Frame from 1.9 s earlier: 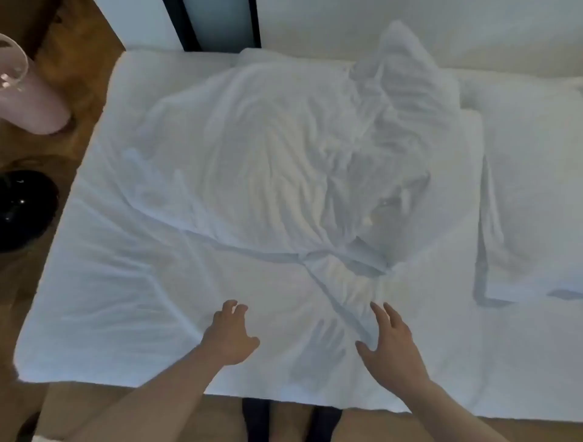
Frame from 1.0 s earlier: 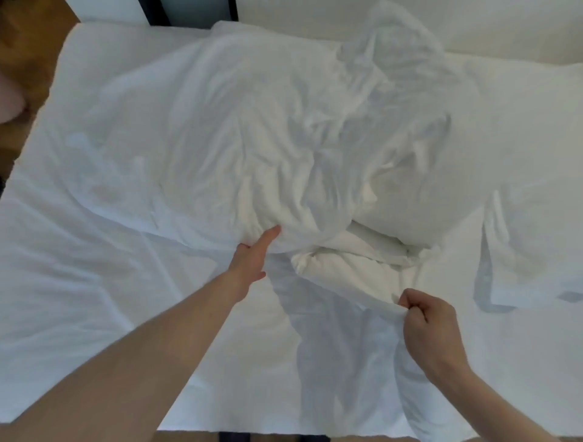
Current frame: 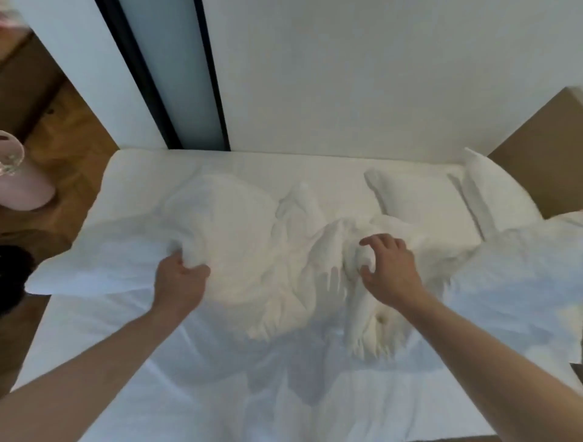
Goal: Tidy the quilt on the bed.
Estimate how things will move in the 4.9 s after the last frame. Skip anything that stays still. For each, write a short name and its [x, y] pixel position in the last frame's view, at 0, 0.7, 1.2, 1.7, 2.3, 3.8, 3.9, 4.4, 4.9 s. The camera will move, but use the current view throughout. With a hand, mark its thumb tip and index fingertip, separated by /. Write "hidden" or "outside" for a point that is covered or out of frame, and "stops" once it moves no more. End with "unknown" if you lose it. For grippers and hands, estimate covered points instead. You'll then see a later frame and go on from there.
white quilt: [301, 264] [302, 308] [272, 303] [260, 307] [226, 222] [230, 261] [233, 264] [249, 273] [237, 281]
left hand: [216, 269]/[210, 262] [192, 331]/[182, 323] [195, 341]/[191, 345] [123, 344]/[100, 377] [127, 146]/[105, 129] [165, 316]/[146, 267] [191, 352]/[158, 289] [104, 353]/[107, 361] [109, 358]/[116, 340]
right hand: [365, 268]/[363, 245] [271, 309]/[292, 290] [246, 313]/[249, 319] [250, 315]/[251, 336] [186, 147]/[200, 124] [241, 276]/[240, 279] [229, 283]/[229, 286] [269, 247]/[272, 247] [224, 337]/[227, 291]

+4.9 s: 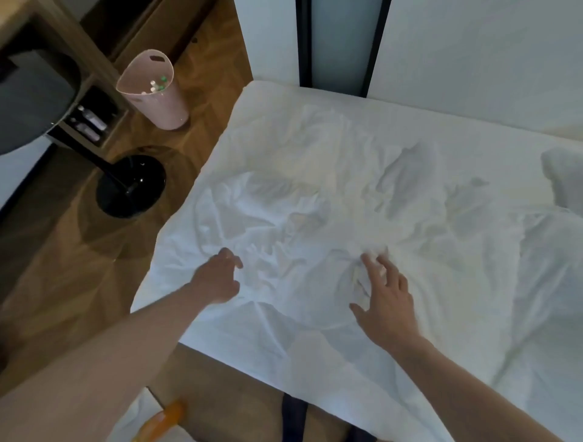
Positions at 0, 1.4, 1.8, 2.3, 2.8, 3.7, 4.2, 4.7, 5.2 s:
white quilt: [383, 246] [392, 281] [409, 276] [350, 275] [350, 275] [467, 300] [460, 299] outside outside
left hand: [234, 282]/[240, 266] [247, 257]/[243, 306] [326, 314]/[322, 302] [442, 419]/[447, 405] [569, 378]/[569, 368] [561, 360]/[557, 350] [575, 397]/[556, 372] outside unknown
right hand: [353, 303]/[368, 254] [479, 324]/[480, 326] [399, 323]/[412, 298] outside outside outside outside outside unknown

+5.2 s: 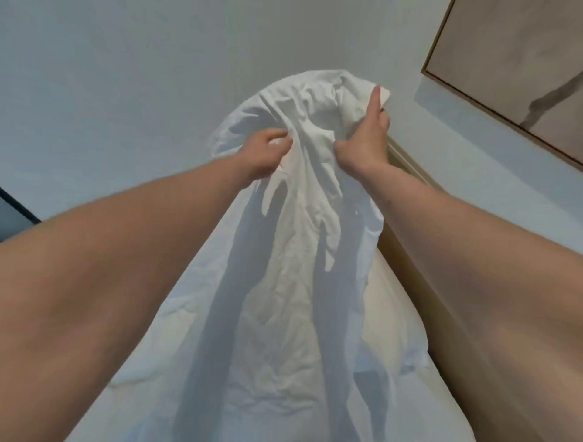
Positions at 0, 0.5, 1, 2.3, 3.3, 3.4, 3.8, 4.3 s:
white quilt: [273, 273] [241, 330] [244, 339] [252, 374] [217, 376] [239, 373] [332, 374] [244, 377]
left hand: [294, 139]/[292, 139] [270, 396]/[269, 381] outside/[259, 433] [452, 375]/[426, 355] [351, 290]/[337, 322] [356, 288]/[339, 324] [452, 356]/[432, 381] [269, 424]/[269, 430]
right hand: [340, 143]/[376, 91] [340, 402]/[354, 384] [325, 407]/[350, 405] [484, 264]/[487, 250] [445, 412]/[434, 400] [525, 381]/[502, 372] outside [531, 310]/[509, 302]

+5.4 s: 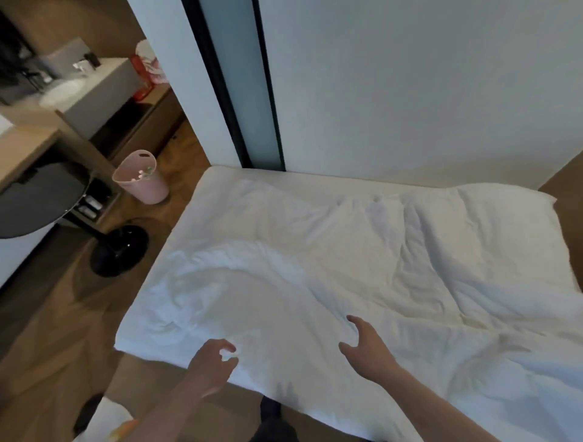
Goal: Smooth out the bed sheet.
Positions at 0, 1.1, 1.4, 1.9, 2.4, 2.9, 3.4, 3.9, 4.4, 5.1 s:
white quilt: [373, 287] [373, 287] [373, 287] [245, 271] [231, 266] [233, 259] [238, 266] [243, 267] [256, 276] [227, 247]
left hand: [237, 356]/[237, 351] [127, 328]/[121, 323] [139, 320]/[132, 320] [160, 325]/[160, 324] [127, 322]/[120, 323] [187, 254]/[180, 244] [205, 305]/[221, 300] [218, 246]/[205, 237] [214, 269]/[214, 263] [184, 211]/[182, 213]
right hand: [341, 341]/[351, 316] [232, 336]/[245, 313] [207, 333]/[223, 314] [230, 334]/[229, 326] [223, 336]/[218, 341] [226, 276]/[233, 262] [223, 258]/[240, 245] [224, 300]/[222, 300] [242, 250]/[258, 234] [238, 205]/[239, 204]

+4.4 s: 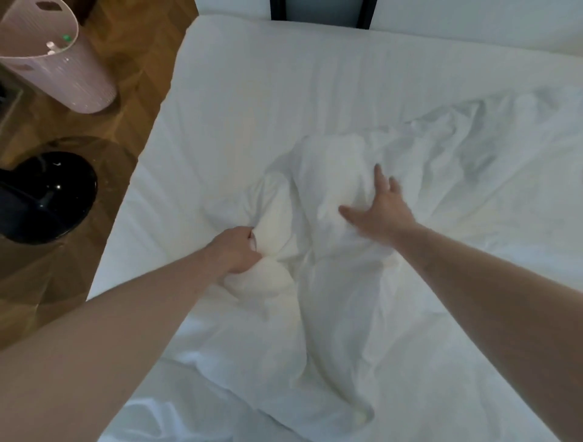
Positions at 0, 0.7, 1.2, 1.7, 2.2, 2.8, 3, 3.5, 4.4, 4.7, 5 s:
white quilt: [383, 273] [335, 209] [317, 147] [326, 233] [299, 254] [278, 290] [256, 321] [303, 314] stops
left hand: [265, 256]/[255, 237] [171, 84]/[163, 93] [174, 82]/[154, 43] [135, 364]/[97, 321] outside/[93, 439] outside outside [78, 433]/[71, 370] outside/[129, 405] outside/[208, 423] [335, 407]/[322, 348]
right hand: [343, 211]/[380, 167] [390, 54]/[388, 51] [308, 63]/[319, 7] [279, 395]/[294, 334] [316, 407]/[314, 415] [351, 413]/[341, 423] [346, 409]/[335, 418] outside/[289, 409] outside/[284, 417] outside/[314, 414] outside/[465, 365]

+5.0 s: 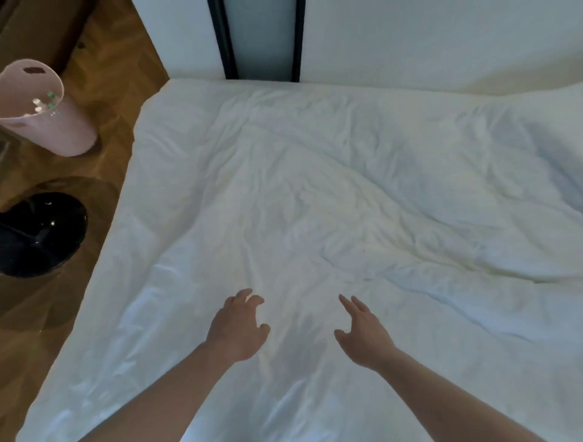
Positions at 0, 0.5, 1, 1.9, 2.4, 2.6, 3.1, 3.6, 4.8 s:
white quilt: [337, 246] [337, 246] [337, 246] outside outside outside outside outside outside
left hand: [268, 320]/[262, 295] [449, 296]/[430, 262] [549, 290]/[529, 254] outside outside outside outside outside outside
right hand: [337, 330]/[343, 294] [574, 344]/[573, 304] outside outside outside outside outside outside outside

